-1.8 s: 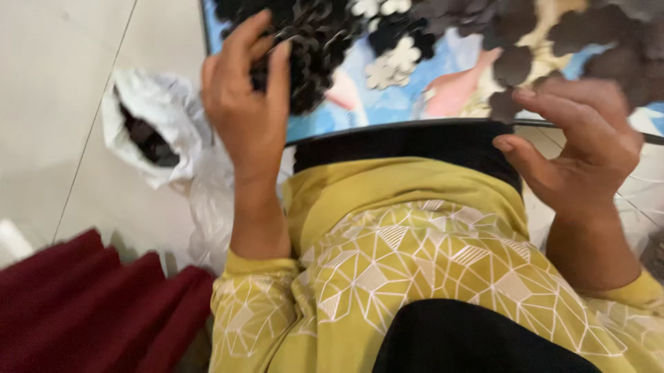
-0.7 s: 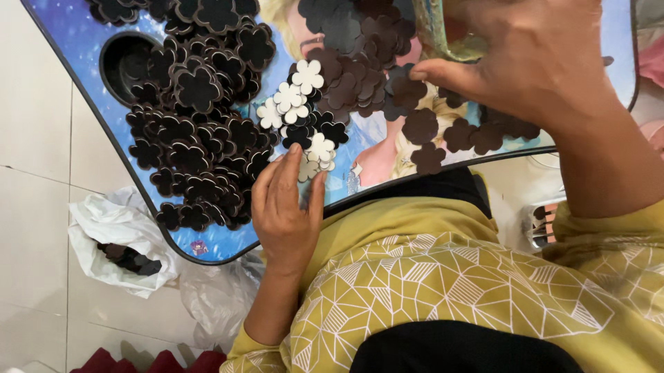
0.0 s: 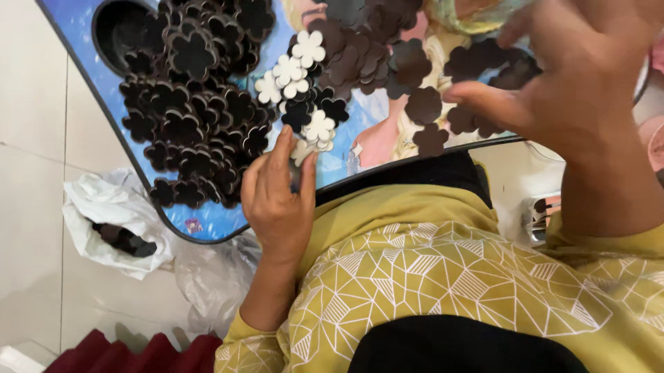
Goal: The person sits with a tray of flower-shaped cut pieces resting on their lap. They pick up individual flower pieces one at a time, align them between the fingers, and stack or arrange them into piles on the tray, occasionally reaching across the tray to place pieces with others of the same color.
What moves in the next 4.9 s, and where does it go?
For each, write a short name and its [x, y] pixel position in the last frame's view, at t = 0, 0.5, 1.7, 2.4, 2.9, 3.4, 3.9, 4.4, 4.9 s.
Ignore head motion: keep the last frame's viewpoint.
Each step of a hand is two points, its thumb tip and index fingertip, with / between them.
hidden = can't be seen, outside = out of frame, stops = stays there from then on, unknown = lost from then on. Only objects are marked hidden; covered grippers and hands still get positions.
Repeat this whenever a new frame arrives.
small black-and-white flower piece: [302, 152] [361, 170] [401, 200] [502, 136] [486, 133] [484, 132] [485, 130] [500, 129] [455, 157]
brown flower piece: [431, 139] [431, 139] [431, 139] [432, 140] [430, 136] [393, 134] stops
left hand: [311, 156]/[285, 128] [345, 180]/[331, 143] [381, 199]/[379, 159] [419, 137]/[418, 122] [418, 141]/[415, 123] unknown
right hand: [458, 94]/[526, 49] [400, 206]/[389, 183] [423, 187]/[433, 186] [523, 145]/[562, 123] [509, 139]/[542, 116] [506, 139]/[539, 113] [505, 138]/[540, 112] [517, 137]/[550, 115] [474, 160]/[500, 136]

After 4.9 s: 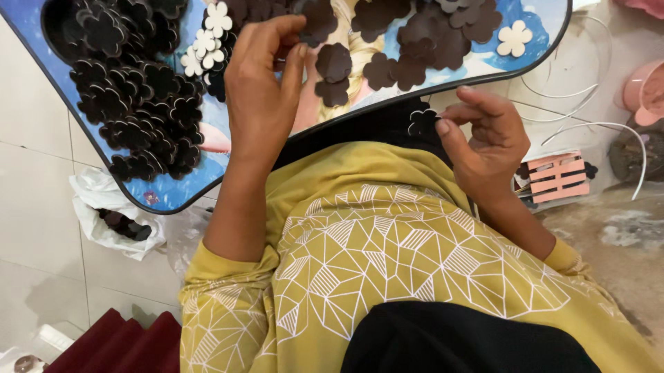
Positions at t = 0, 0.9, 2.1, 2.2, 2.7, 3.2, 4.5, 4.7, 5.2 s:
small black-and-white flower piece: [423, 124] [410, 132] [406, 132] [405, 131] [414, 130] [359, 164] [351, 173] stops
brown flower piece: hidden hidden hidden hidden [344, 119] [355, 163] [350, 167] stops
left hand: [303, 45]/[298, 20] [309, 16]/[299, 12] [296, 20]/[287, 19] [301, 24]/[288, 23] [318, 123]/[319, 107] [335, 163]/[353, 147] [348, 186]/[342, 141] [345, 183]/[339, 143] [343, 182]/[335, 145]
right hand: [443, 126]/[465, 98] [428, 132]/[446, 101] [423, 132]/[440, 102] [423, 133]/[439, 101] [429, 125]/[443, 89] [377, 157]/[376, 110] [367, 166]/[364, 124] stops

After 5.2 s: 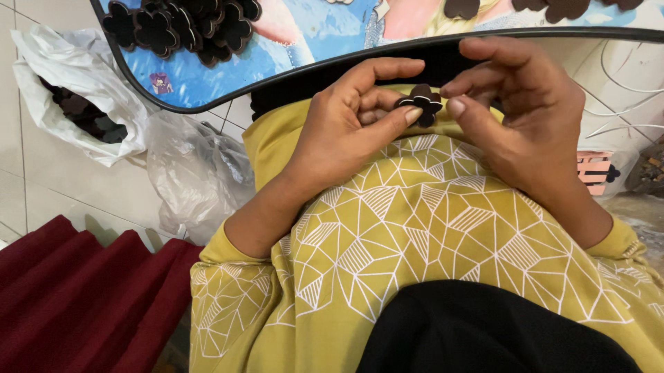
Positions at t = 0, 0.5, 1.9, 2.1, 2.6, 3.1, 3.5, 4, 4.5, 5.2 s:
brown flower piece: [421, 103] [419, 112] [419, 107] [414, 107] [418, 117] [416, 119] [418, 119] [422, 102] stops
left hand: [413, 117]/[417, 66] [413, 122]/[417, 72] [411, 124]/[409, 73] [411, 124]/[407, 72] [410, 122]/[405, 73] [406, 122]/[399, 70] [412, 125]/[401, 70] [408, 114]/[378, 37] [414, 111]/[385, 36] [413, 108]/[389, 32]
right hand: [455, 105]/[470, 50] [440, 121]/[456, 62] [437, 119]/[456, 61] [447, 111]/[457, 59] [427, 128]/[452, 63] [426, 128]/[452, 65] [432, 121]/[455, 66] [437, 110]/[461, 57] [438, 102]/[467, 50] [438, 102]/[469, 47]

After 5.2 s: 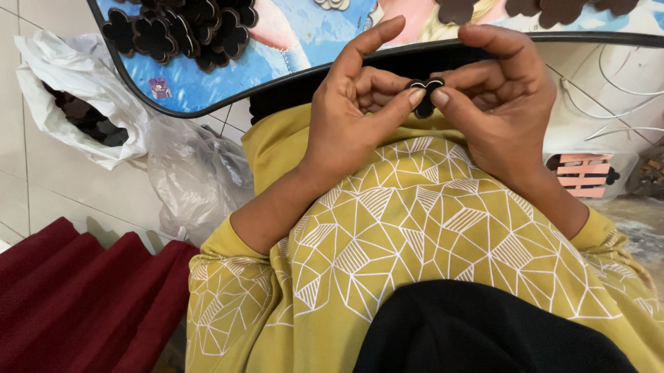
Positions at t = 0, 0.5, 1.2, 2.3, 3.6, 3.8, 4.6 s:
small black-and-white flower piece: [424, 97] [428, 89] [361, 89] outside stops
brown flower piece: [424, 95] [428, 87] [361, 87] outside stops
left hand: [416, 98]/[393, 24] [418, 94]/[395, 22] [382, 73]/[371, 21] outside outside outside [460, 10]/outside
right hand: [440, 93]/[470, 40] [421, 110]/[448, 33] [413, 120]/[464, 47] outside outside [647, 27]/outside [555, 46]/outside

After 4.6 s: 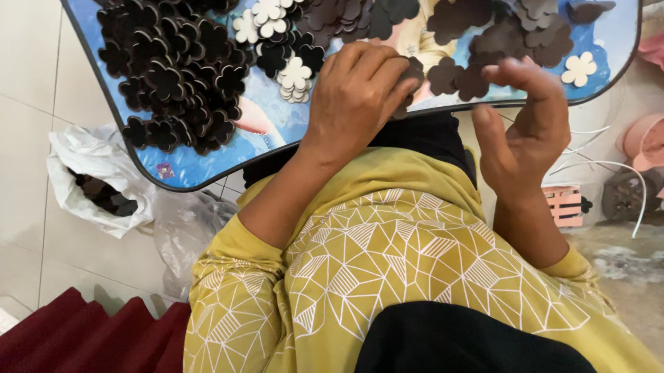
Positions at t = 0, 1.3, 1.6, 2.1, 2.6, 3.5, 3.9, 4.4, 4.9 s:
brown flower piece: [445, 76] [441, 89] [378, 84] [368, 100] stops
small black-and-white flower piece: [295, 73] [295, 73] [295, 73] [309, 70] [309, 74] [313, 68] [338, 96] [367, 114] [366, 116]
brown flower piece: [402, 103] [402, 103] [402, 103] [399, 92] [414, 76] stops
left hand: [407, 84]/[404, 62] [371, 97]/[368, 69] [311, 88]/[297, 66] [322, 85]/[307, 63] [323, 85]/[310, 64] [314, 73]/[312, 59] [342, 100]/[336, 77] [359, 116]/[342, 75] [359, 114]/[342, 68]
right hand: [477, 105]/[505, 66] [459, 99]/[560, 52] [403, 91]/[441, 59] [409, 98]/[438, 55] [401, 108]/[436, 61] [372, 109]/[396, 58] [397, 122]/[396, 100] [396, 126]/[379, 115] [393, 127]/[374, 114]

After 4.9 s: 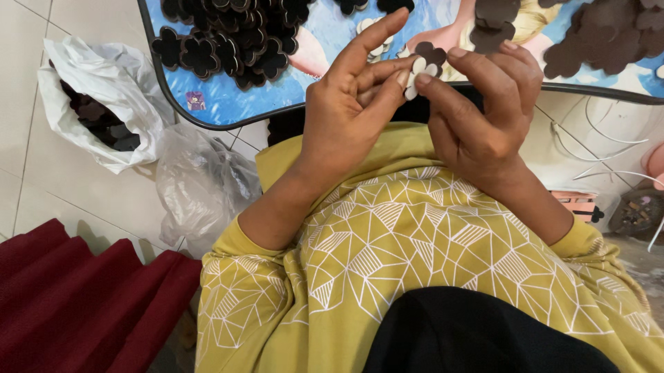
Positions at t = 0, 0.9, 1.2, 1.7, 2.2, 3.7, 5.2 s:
brown flower piece: [430, 57] [430, 57] [430, 57] [427, 58] [432, 76] [430, 106] [431, 100]
small black-and-white flower piece: [419, 78] [421, 84] [430, 97] [460, 61] [472, 78] [439, 111] [436, 101]
left hand: [403, 77]/[395, 18] [400, 80]/[398, 21] [408, 86]/[413, 42] [415, 73]/[419, 33] [408, 73]/[409, 62] [418, 92]/[434, 59] [426, 107]/[422, 50]
right hand: [435, 99]/[421, 79] [462, 87]/[466, 70] [447, 92]/[470, 80] [477, 66]/[512, 36] [490, 76]/[519, 43] [456, 105]/[474, 56] [450, 105]/[478, 55]

